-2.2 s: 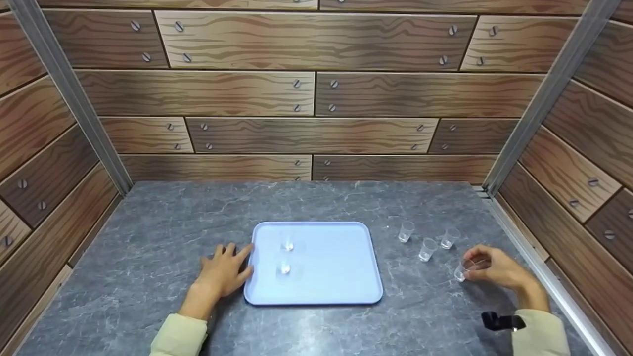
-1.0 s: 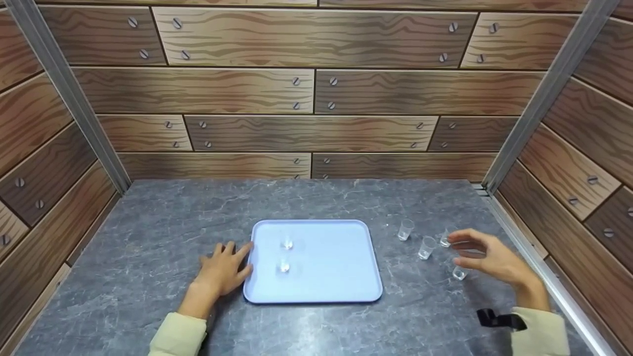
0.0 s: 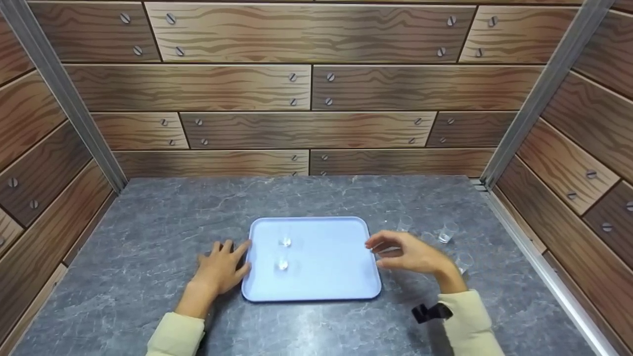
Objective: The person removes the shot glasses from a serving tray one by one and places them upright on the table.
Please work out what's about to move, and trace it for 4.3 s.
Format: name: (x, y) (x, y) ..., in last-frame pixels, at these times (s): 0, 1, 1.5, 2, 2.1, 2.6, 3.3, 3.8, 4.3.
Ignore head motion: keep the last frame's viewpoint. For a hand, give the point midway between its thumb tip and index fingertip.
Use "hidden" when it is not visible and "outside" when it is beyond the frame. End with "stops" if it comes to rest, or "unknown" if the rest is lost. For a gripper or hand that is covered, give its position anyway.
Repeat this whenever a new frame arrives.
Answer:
clear shot glass: (282, 261) (282, 261) (282, 261) (282, 261) (282, 261) (287, 262) (331, 260) (355, 252) (374, 245)
right hand: (378, 257) (320, 256) (302, 254) (290, 258) (289, 259) (293, 264) (334, 263) (358, 256) (378, 246)

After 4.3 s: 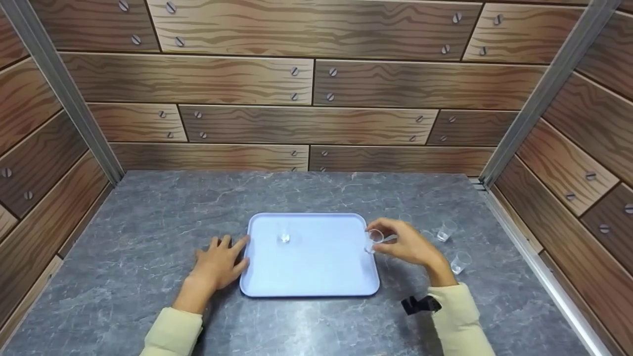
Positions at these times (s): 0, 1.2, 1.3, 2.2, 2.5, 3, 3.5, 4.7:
clear shot glass: (373, 242) (388, 238) stops
right hand: (377, 244) (393, 237) (393, 235) (395, 223) (379, 225) (345, 235) (326, 237) (303, 228)

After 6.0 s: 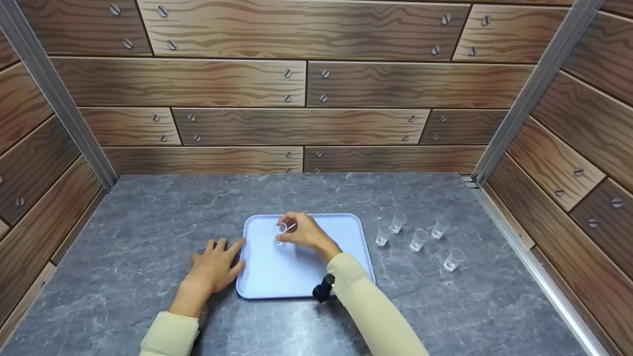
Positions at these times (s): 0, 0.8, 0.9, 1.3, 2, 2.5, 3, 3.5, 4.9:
clear shot glass: (281, 234) (282, 233) (284, 232) (292, 233) (313, 240) (330, 246) (349, 249) (365, 252) (414, 260)
right hand: (288, 236) (289, 235) (291, 235) (298, 235) (318, 241) (335, 248) (353, 251) (370, 253) (417, 259)

